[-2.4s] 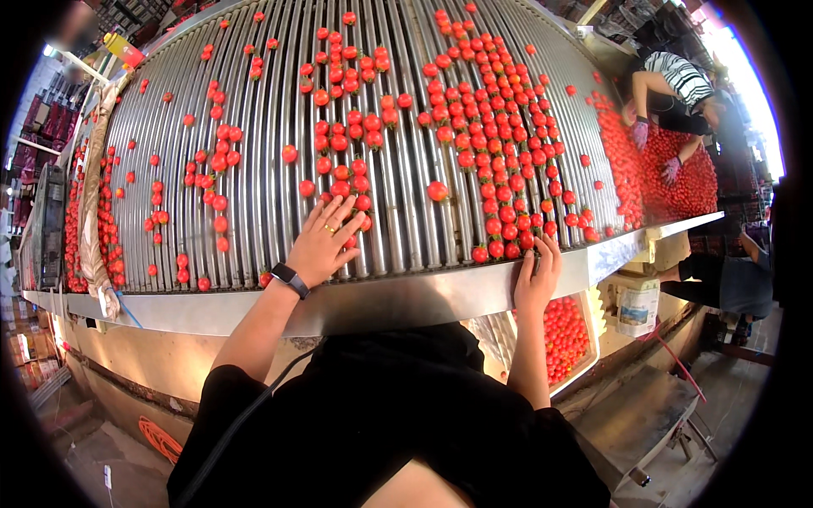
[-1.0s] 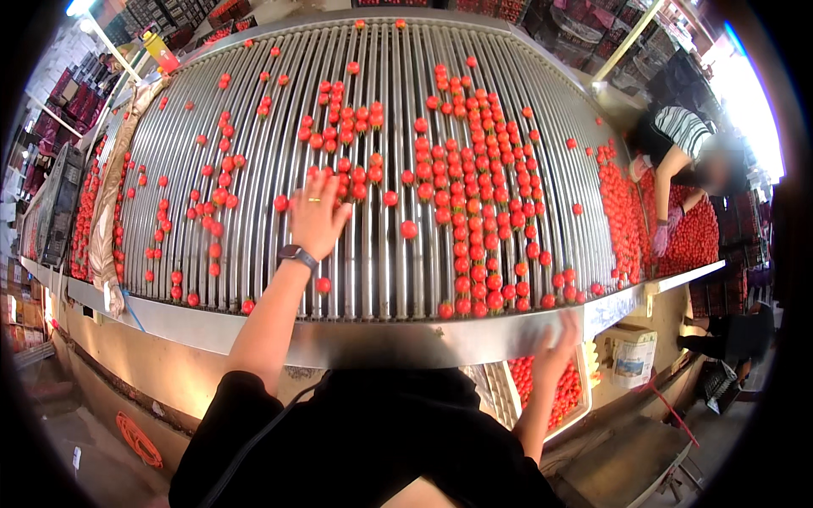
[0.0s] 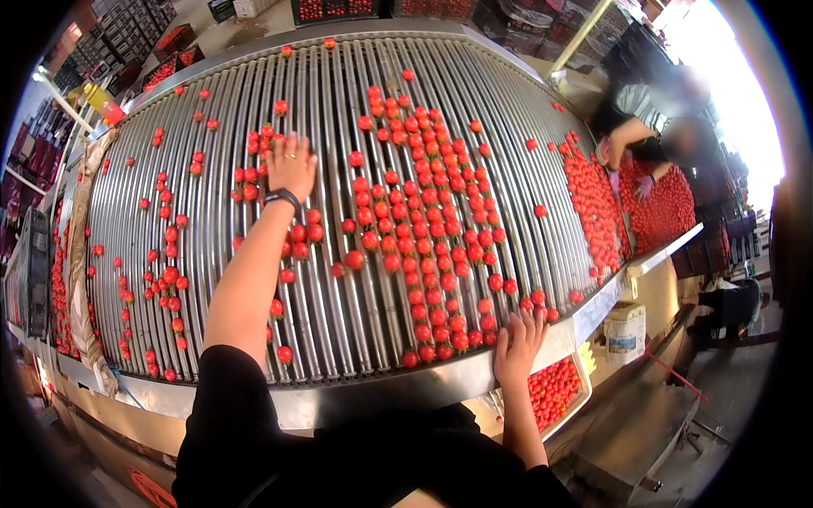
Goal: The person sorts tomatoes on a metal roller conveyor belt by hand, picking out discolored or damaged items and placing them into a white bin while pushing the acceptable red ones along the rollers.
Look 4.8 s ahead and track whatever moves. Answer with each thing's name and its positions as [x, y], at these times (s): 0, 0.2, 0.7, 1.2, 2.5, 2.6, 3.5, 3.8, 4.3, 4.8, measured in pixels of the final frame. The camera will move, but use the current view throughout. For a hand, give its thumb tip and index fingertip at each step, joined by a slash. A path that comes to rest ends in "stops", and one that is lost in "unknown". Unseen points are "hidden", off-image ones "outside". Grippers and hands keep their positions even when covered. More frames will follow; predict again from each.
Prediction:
left hand: [316, 160]/[306, 142] [366, 186]/[362, 159] [408, 266]/[413, 235] [423, 309]/[428, 281] [432, 201]/[425, 175] [430, 191]/[421, 166] [435, 251]/[435, 228] [444, 303]/[444, 280] [403, 352]/[412, 339] [414, 350]/[423, 345]
right hand: [505, 332]/[515, 317] [507, 331]/[516, 316] [517, 325]/[525, 310] [525, 319]/[531, 305] [538, 316]/[545, 304] [539, 316]/[545, 305] [542, 311]/[550, 298] [507, 305]/[509, 287] [448, 251]/[442, 226] [451, 264]/[443, 251]

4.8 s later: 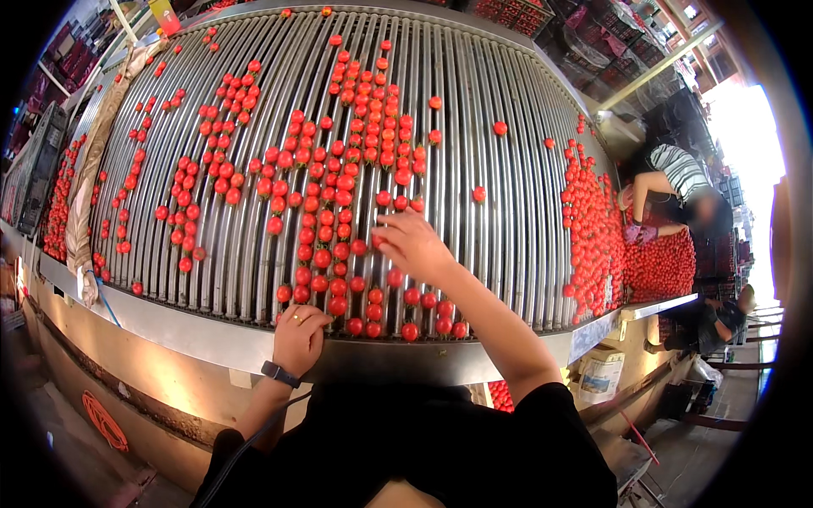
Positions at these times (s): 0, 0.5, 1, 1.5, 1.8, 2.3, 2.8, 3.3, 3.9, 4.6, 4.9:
red tomato with green stem: [395, 277] [395, 277] [395, 277] [395, 277] [398, 273] [459, 313] [516, 314] hidden hidden hidden hidden
left hand: [317, 325]/[327, 322] [330, 328]/[341, 324] [344, 326]/[354, 322] [366, 339]/[378, 329] [373, 333]/[384, 326] [383, 333]/[393, 324] [394, 333]/[402, 325] [400, 328]/[412, 317] [440, 284]/[437, 258] [365, 234]/[340, 205] [376, 208]/[352, 182]
right hand: [386, 243]/[380, 226] [397, 148]/[382, 140] [405, 199]/[402, 185] [424, 285]/[412, 270] [381, 272]/[373, 259] [439, 290]/[418, 284] [492, 279]/[480, 296] [589, 395]/[593, 400] [537, 318]/[543, 305] [549, 316]/[552, 305] [553, 315]/[555, 304]

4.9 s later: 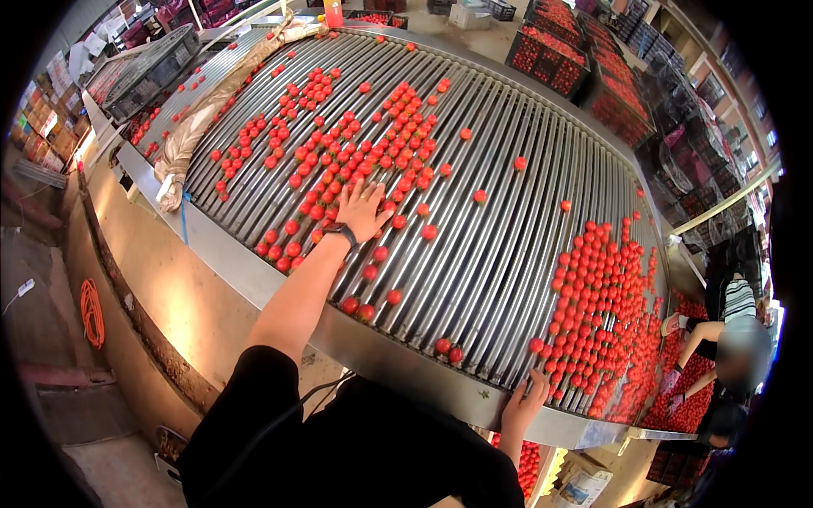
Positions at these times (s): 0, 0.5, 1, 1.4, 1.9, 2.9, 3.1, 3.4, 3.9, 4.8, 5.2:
red tomato: hidden hidden hidden hidden hidden [526, 339] [524, 338] [523, 336] [605, 470] hidden hidden
left hand: [390, 213]/[380, 185] [414, 220]/[411, 194] [430, 335]/[433, 313] [434, 329]/[437, 319] [454, 347]/[462, 334] [512, 330]/[527, 315] [512, 320]/[526, 311] [517, 318]/[530, 311] [526, 319]/[534, 312] [528, 325]/[535, 318] [530, 326]/[539, 315]
right hand: [525, 384]/[532, 373] [531, 385]/[538, 376] [524, 386]/[529, 377] [521, 391]/[528, 381] [527, 391]/[535, 380] [542, 360]/[556, 345] [524, 351]/[533, 333] [524, 346]/[532, 332] [602, 477]/[600, 468] [568, 311]/[569, 296] [560, 303]/[564, 296]

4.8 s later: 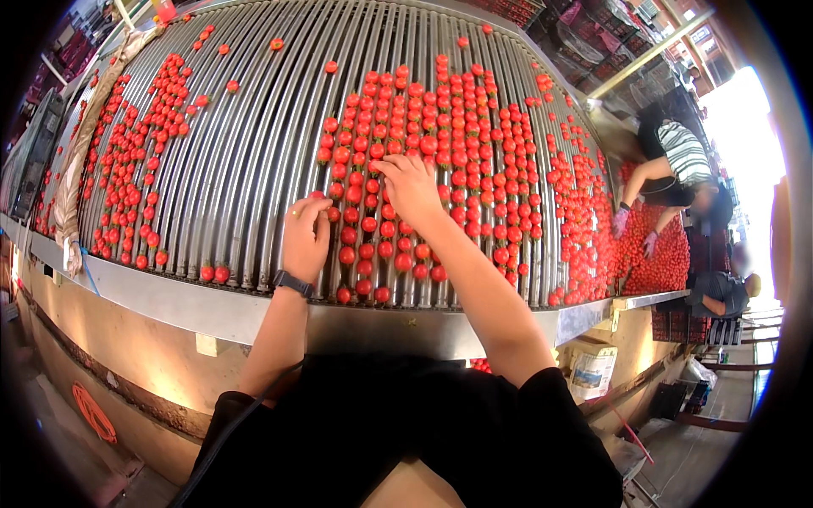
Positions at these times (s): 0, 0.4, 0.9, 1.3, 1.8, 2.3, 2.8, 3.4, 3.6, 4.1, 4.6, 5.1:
left hand: [324, 216]/[329, 204] [327, 216]/[331, 199] [351, 221]/[359, 205] [362, 225]/[370, 207] [386, 229]/[395, 213] [319, 255]/[294, 224] [353, 248]/[326, 217] [434, 267]/[434, 238] [450, 247]/[450, 216] [460, 181]/[454, 151] [451, 121]/[440, 98] [479, 140]/[476, 117]
right hand: [388, 182]/[379, 164] [375, 177]/[380, 168] [387, 188]/[394, 157] [409, 212]/[410, 183] [433, 246]/[434, 215] [476, 281]/[479, 252] [473, 245]/[480, 217] [504, 266]/[512, 240] [515, 281]/[524, 256] [526, 295]/[532, 276] [530, 295]/[535, 278] [537, 296]/[542, 278]

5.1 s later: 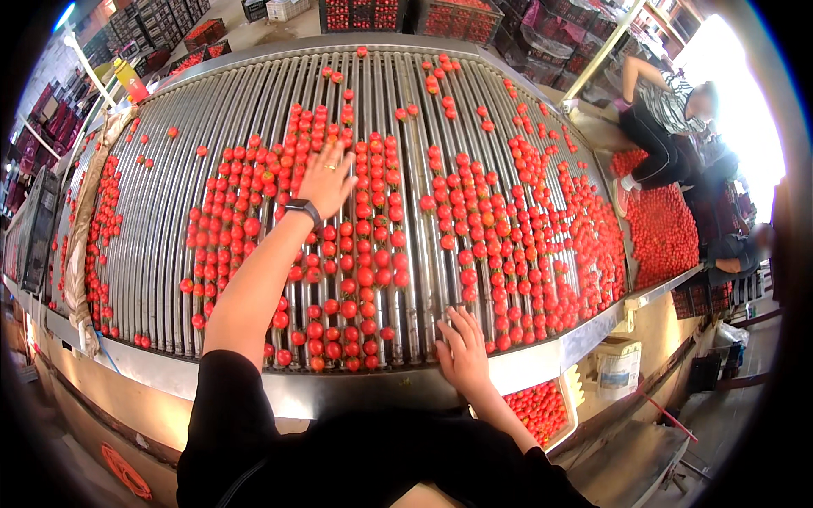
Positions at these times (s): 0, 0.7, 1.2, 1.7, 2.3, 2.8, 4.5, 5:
left hand: [351, 180]/[346, 156] [376, 208]/[374, 181] [372, 261]/[376, 229] [395, 337]/[400, 304] [404, 316]/[409, 286] [435, 324]/[448, 296] [465, 236]/[471, 209] [489, 271]/[495, 245]
right hand: [439, 344]/[441, 324] [455, 340]/[456, 321] [470, 335]/[470, 318] [475, 335]/[479, 318] [461, 327]/[465, 309] [472, 324]/[476, 305] [513, 323]/[515, 306] [527, 317]/[529, 302]

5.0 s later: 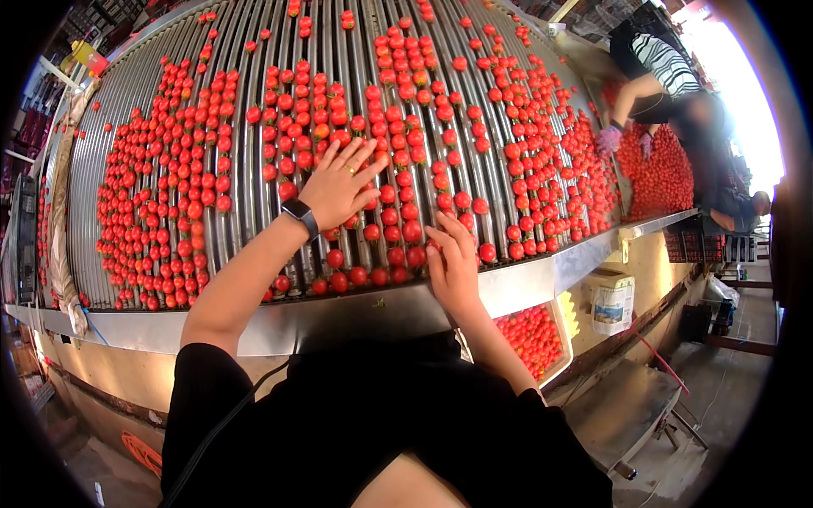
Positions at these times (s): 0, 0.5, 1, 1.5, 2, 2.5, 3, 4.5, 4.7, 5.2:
orange-red tomato: hidden hidden hidden hidden hidden hidden [365, 168] [526, 231] [539, 264] hidden
left hand: [377, 193]/[385, 158] [394, 246]/[407, 207] [393, 150]/[388, 117] [393, 88]/[381, 64] [412, 75]/[404, 54] [419, 117]/[424, 87] [357, 181]/[356, 161] [524, 244]/[529, 224] [545, 272]/[561, 244] [351, 158]/[345, 137]
right hand: [431, 249]/[431, 229] [440, 247]/[441, 229] [452, 248]/[453, 229] [460, 249]/[461, 229] [470, 246]/[472, 228] [484, 242]/[486, 225] [494, 241]/[495, 224] [534, 233]/[515, 223] [544, 234]/[519, 229] [600, 294]/[598, 293]

